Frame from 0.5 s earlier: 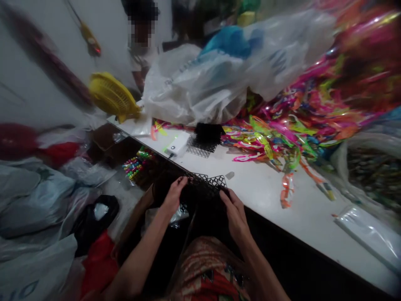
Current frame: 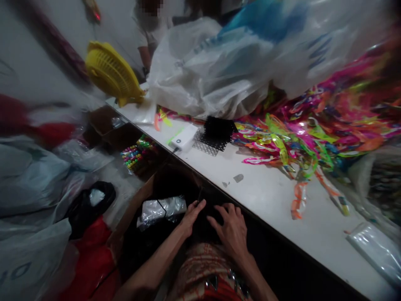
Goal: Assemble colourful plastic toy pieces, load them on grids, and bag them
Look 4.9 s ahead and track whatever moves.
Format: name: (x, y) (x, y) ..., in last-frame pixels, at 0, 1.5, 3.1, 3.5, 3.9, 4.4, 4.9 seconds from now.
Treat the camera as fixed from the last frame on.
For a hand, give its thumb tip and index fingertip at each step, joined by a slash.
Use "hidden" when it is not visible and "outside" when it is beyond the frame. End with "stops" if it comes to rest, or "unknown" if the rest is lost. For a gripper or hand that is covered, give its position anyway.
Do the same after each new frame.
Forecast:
black square plastic grid: hidden hidden (227, 102) (259, 123) (292, 180) (295, 186) (276, 194)
orange and white plastic toy piece: (299, 201) (299, 201) (299, 201) (298, 201) (283, 178) (333, 179) (283, 171)
left hand: (205, 201)/(207, 203) (168, 191)/(170, 184) (230, 100)/(221, 104) (270, 126)/(258, 129) (288, 170)/(283, 170) (277, 186)/(295, 187) (263, 200)/(268, 198)
right hand: (211, 215)/(215, 207) (208, 210)/(213, 193) (272, 193)/(265, 193) (328, 191)/(319, 187) (323, 185)/(313, 181) (338, 196)/(330, 197) (280, 174)/(276, 174)

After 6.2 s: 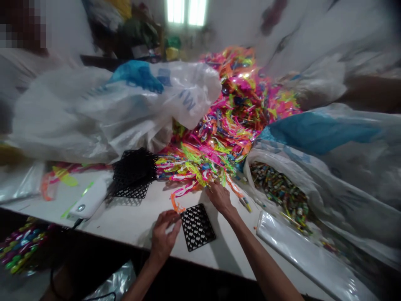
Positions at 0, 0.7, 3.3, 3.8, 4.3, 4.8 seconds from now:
orange and white plastic toy piece: (177, 203) hidden hidden hidden hidden (171, 185)
neon yellow plastic toy piece: (204, 178) (204, 190) hidden hidden hidden (176, 193)
orange plastic toy piece with dark tip: (237, 193) (237, 193) (217, 192) (181, 212) (185, 219) (190, 227)
right hand: (211, 189)/(210, 188) (205, 213)/(204, 208) (211, 211)/(208, 210) (196, 214)/(200, 195) (204, 209)/(206, 200) (203, 226)/(207, 213)

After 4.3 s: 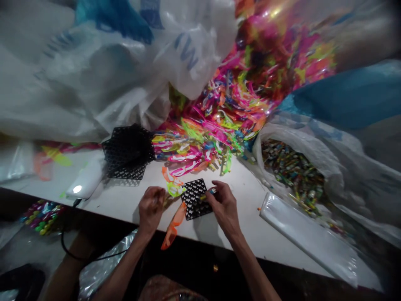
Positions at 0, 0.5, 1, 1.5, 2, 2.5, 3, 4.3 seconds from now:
orange plastic toy piece with dark tip: (186, 205) (191, 216) (209, 225) (207, 223) (205, 230) (199, 240) (207, 246) (205, 227)
right hand: (205, 193)/(208, 183) (203, 212)/(208, 197) (215, 220)/(215, 212) (215, 220)/(210, 214) (213, 229)/(208, 227) (209, 241)/(208, 241) (211, 247)/(209, 247) (213, 224)/(209, 223)

